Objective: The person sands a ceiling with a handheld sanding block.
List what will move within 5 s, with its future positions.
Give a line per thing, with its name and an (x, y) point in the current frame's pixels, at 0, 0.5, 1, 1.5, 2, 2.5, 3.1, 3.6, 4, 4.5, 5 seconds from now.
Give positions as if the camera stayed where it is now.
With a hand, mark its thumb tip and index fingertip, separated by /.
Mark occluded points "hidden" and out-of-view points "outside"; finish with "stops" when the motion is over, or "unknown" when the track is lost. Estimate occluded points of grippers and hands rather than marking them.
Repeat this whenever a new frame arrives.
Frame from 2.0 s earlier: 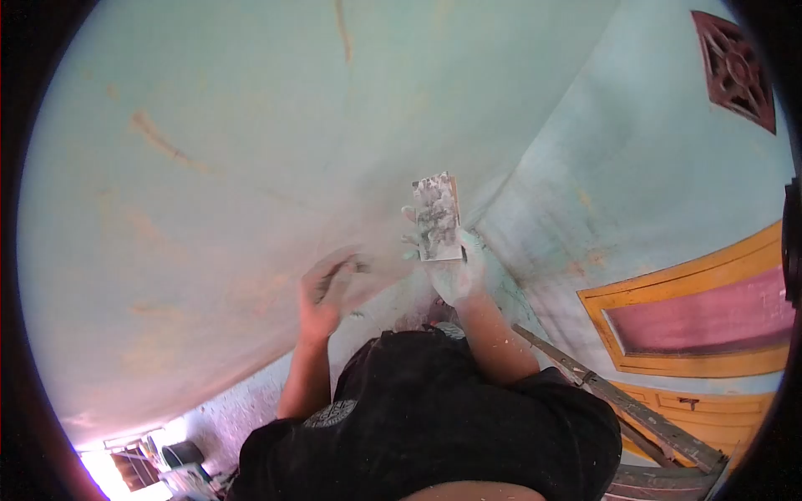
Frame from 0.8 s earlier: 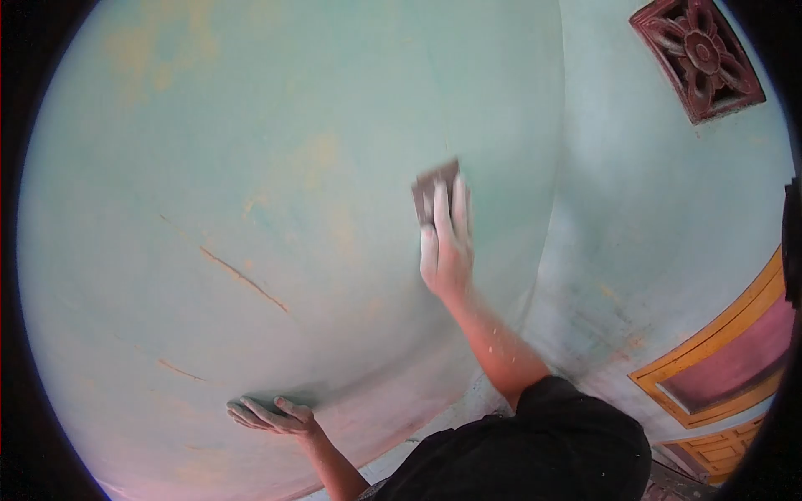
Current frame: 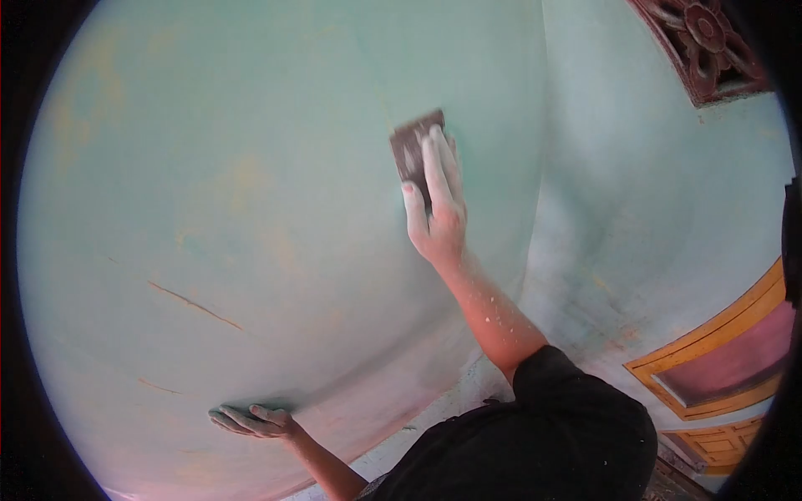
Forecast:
brown folded sandpaper pad: (420, 155) (430, 145) (436, 168) (446, 170) (447, 199) (473, 145) (460, 188) (459, 195) (456, 158) (449, 142) (438, 160)
right hand: (411, 189)/(420, 146) (421, 182)/(424, 139) (426, 199)/(453, 154) (433, 198)/(484, 160) (434, 224)/(472, 186) (460, 167)/(475, 129) (451, 211)/(462, 173) (451, 223)/(461, 185) (450, 190)/(458, 151) (447, 174)/(452, 136) (442, 196)/(439, 160)

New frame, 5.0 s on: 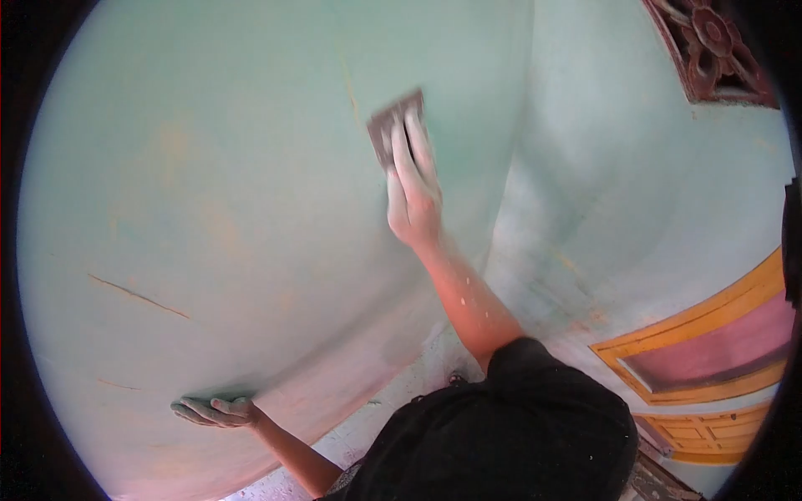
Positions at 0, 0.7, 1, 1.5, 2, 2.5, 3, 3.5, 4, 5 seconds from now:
brown folded sandpaper pad: (399, 130) (458, 162) (473, 48) (404, 77) (343, 105) (232, 161) (66, 222) (108, 355) (131, 396) (113, 407)
left hand: (210, 403)/(179, 398) (209, 404)/(179, 397) (209, 405)/(180, 399) (210, 405)/(180, 400) (212, 404)/(184, 398) (217, 412)/(199, 397) (214, 445)/(191, 432) (245, 459)/(234, 444) (329, 460)/(326, 452) (330, 470)/(327, 463)
right hand: (401, 171)/(400, 131) (448, 174)/(460, 143) (464, 85)/(472, 47) (406, 124)/(406, 77) (344, 174)/(360, 93) (235, 238)/(234, 138) (101, 282)/(53, 203) (143, 389)/(97, 357) (154, 412)/(119, 390) (128, 422)/(97, 402)

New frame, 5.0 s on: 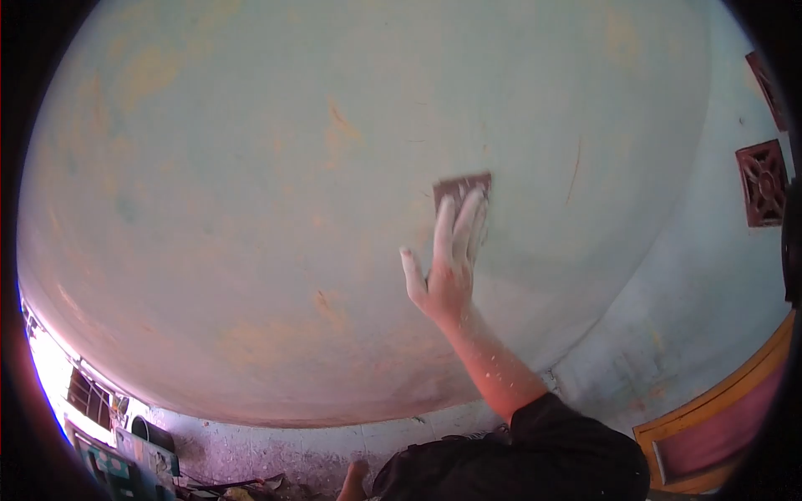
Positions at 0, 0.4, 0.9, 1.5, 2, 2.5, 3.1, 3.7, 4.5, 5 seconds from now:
brown folded sandpaper pad: (462, 207) (513, 192) (542, 209) (577, 237) (597, 217) (589, 229) (586, 245) (593, 261) (613, 233) (612, 241)
left hand: (369, 456)/(368, 450) (362, 446)/(359, 442) (441, 320)/(435, 286) (465, 298)/(444, 265) (467, 292)/(437, 270) (472, 295)/(445, 270) (470, 299)/(436, 273) (469, 298)/(440, 270) (471, 293)/(440, 270) (474, 291)/(443, 270)
right hand: (408, 241)/(450, 186) (470, 216)/(519, 178) (515, 229)/(560, 193) (559, 260)/(586, 234) (585, 244)/(611, 217) (581, 253)/(606, 232) (570, 259)/(593, 239) (578, 265)/(599, 256) (598, 246)/(624, 237) (601, 253)/(621, 247)

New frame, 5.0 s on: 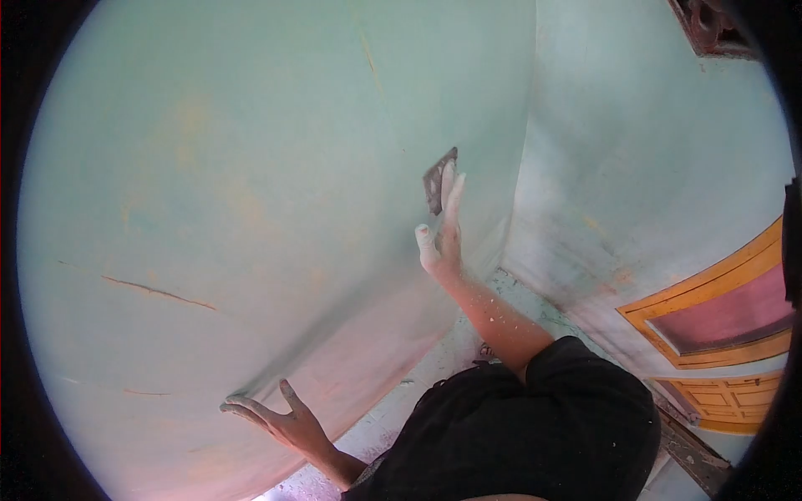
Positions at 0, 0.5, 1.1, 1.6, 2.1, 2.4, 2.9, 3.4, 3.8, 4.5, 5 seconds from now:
brown folded sandpaper pad: (440, 182) (435, 182) (413, 201) (455, 180) (439, 231) (419, 229) (404, 215) (387, 227) (351, 272) (305, 335) (276, 382)
left hand: (277, 383)/(228, 396) (275, 380)/(226, 398) (275, 376)/(225, 396) (278, 377)/(225, 395) (276, 375)/(224, 396) (276, 374)/(223, 396) (277, 374)/(224, 396) (277, 375)/(224, 394) (271, 395)/(229, 393) (216, 446)/(193, 443) (210, 440)/(183, 443)
right hand: (424, 218)/(466, 176) (421, 225)/(460, 175) (403, 262)/(437, 193) (428, 222)/(471, 179) (414, 268)/(442, 230) (405, 273)/(431, 224) (387, 270)/(415, 215) (359, 303)/(391, 235) (326, 346)/(353, 283) (302, 378)/(325, 333) (275, 419)/(284, 383)

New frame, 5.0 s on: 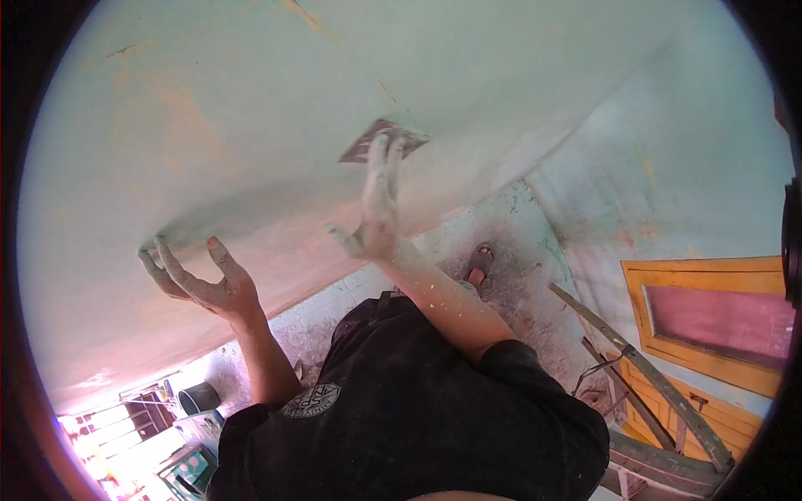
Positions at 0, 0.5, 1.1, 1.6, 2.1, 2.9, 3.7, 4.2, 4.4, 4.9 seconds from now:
brown folded sandpaper pad: (383, 143) (340, 169) (387, 153) (426, 166) (427, 142) (400, 124) (394, 83) (396, 97) (394, 100) (384, 105)
left hand: (208, 237)/(158, 238) (232, 240)/(170, 233) (247, 255)/(193, 232) (258, 264)/(209, 238) (266, 265)/(218, 239) (253, 240)/(192, 235) (257, 245)/(197, 234) (263, 249)/(206, 229) (262, 251)/(204, 232) (254, 250)/(198, 234)
right hand: (347, 205)/(393, 149) (305, 237)/(329, 180) (345, 198)/(402, 146) (395, 183)/(440, 154) (382, 178)/(434, 143) (347, 174)/(389, 120) (343, 143)/(388, 82) (357, 151)/(392, 98) (351, 154)/(386, 98) (337, 171)/(372, 101)

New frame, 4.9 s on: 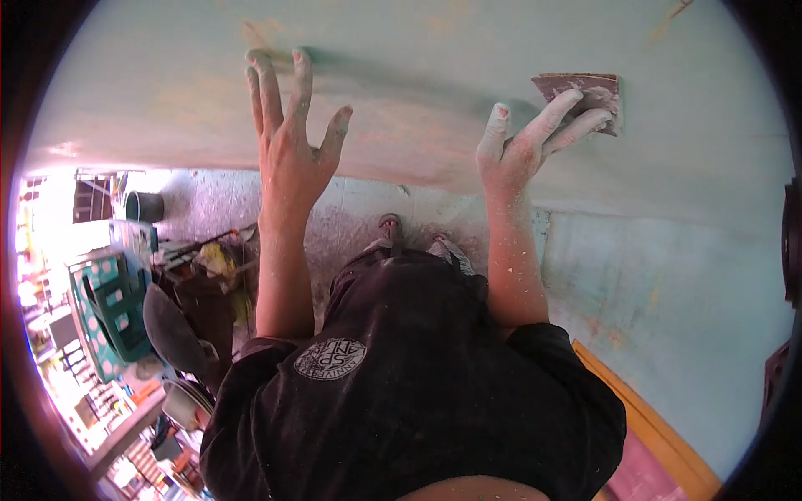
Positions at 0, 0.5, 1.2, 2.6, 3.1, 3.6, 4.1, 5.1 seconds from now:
brown folded sandpaper pad: (580, 100) (582, 100) (573, 106) (443, 55) (468, 66) (485, 67) (507, 87) (545, 104)
left hand: (347, 108)/(307, 49) (346, 114)/(294, 46) (346, 114)/(312, 50) (247, 100)/(215, 48) unknown
right hand: (491, 106)/(572, 86) (486, 117)/(566, 84) (491, 110)/(567, 96) (390, 94)/(458, 73) (401, 94)/(462, 69) (408, 94)/(485, 79) (419, 90)/(484, 86) (480, 94)/(510, 101)

